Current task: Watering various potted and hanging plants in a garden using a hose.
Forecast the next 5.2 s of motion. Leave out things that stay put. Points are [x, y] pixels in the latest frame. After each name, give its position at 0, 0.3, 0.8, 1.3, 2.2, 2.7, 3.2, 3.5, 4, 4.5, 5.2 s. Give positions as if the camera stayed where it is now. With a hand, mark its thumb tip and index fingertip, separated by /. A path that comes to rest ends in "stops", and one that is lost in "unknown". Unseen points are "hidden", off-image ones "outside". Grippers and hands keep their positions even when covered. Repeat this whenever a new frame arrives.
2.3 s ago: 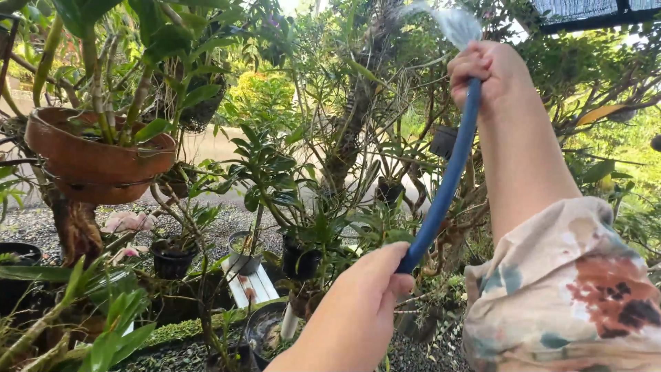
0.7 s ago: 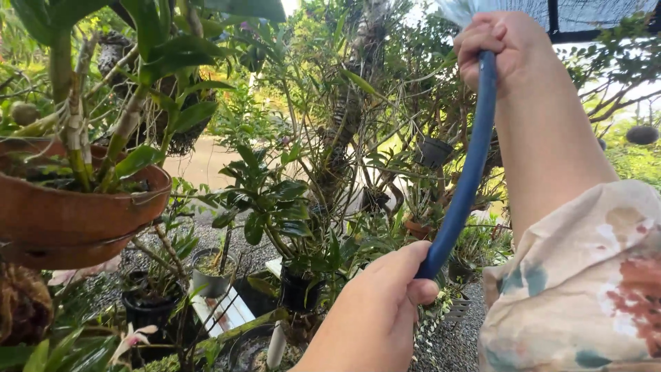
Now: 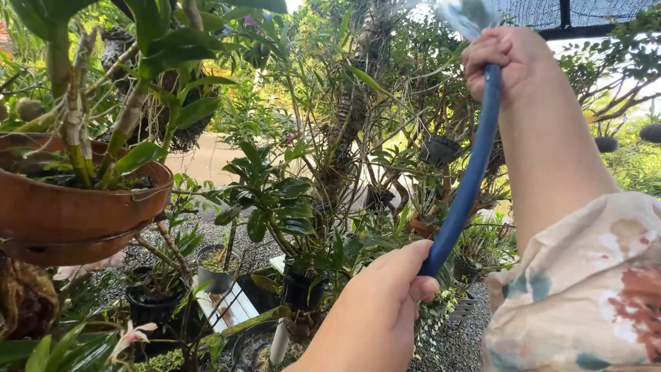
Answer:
blue garden hose: [474, 174] [492, 183] [498, 200] [483, 206] [467, 225] [473, 206] [485, 211] [490, 216] [491, 239] [479, 284] [501, 318]
left hand: [398, 290]/[439, 266] [423, 307]/[464, 273] [435, 332]/[477, 305] [437, 338]/[471, 313] [441, 346]/[460, 310] [439, 332]/[449, 296] [450, 338]/[466, 304] [447, 344]/[479, 324] [467, 361]/[492, 350] outside outside
right hand: [481, 43]/[465, 33] [493, 42]/[473, 35] [477, 68]/[476, 64] [455, 79]/[452, 74] [432, 116]/[426, 108] [460, 67]/[476, 70] [457, 80]/[475, 82] [461, 85]/[478, 85] [461, 121]/[461, 114] [423, 176]/[430, 178] [410, 201]/[412, 201]

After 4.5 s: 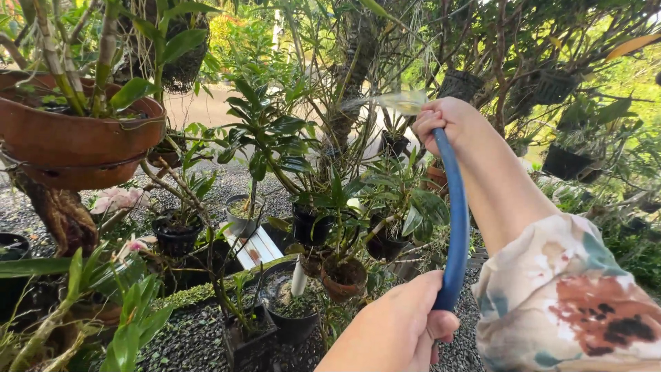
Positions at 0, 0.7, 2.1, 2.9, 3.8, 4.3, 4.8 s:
blue garden hose: [459, 212] [477, 243] [442, 223] [402, 225] [388, 230] [382, 238] [390, 236]
left hand: [426, 320]/[446, 306] [477, 341]/[485, 352] [412, 355]/[440, 317] [359, 314]/[381, 301] [340, 307]/[361, 283] [342, 317]/[361, 285] [358, 317]/[371, 296]
right hand: [422, 110]/[427, 111] [406, 137]/[406, 136] [402, 112]/[401, 111] [393, 139]/[385, 131] [377, 151]/[369, 145] [367, 156]/[361, 152] [375, 150]/[369, 145]

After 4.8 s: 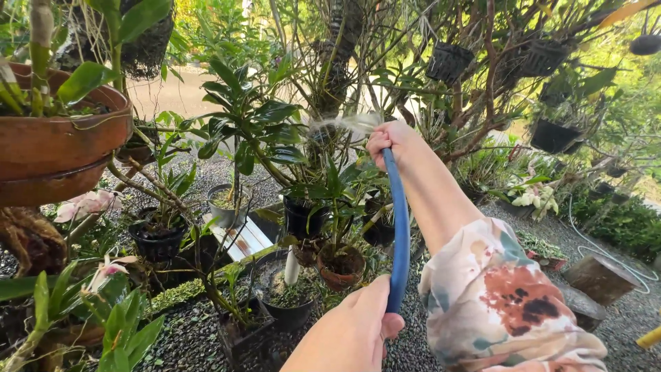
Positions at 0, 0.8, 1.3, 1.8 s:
blue garden hose: [402, 227] [539, 195] [601, 169] [600, 167]
left hand: [385, 324]/[393, 297] outside/[515, 270] [618, 369]/[573, 278] outside/[573, 284]
right hand: [375, 135]/[368, 129] [503, 32]/[519, 36] outside outside

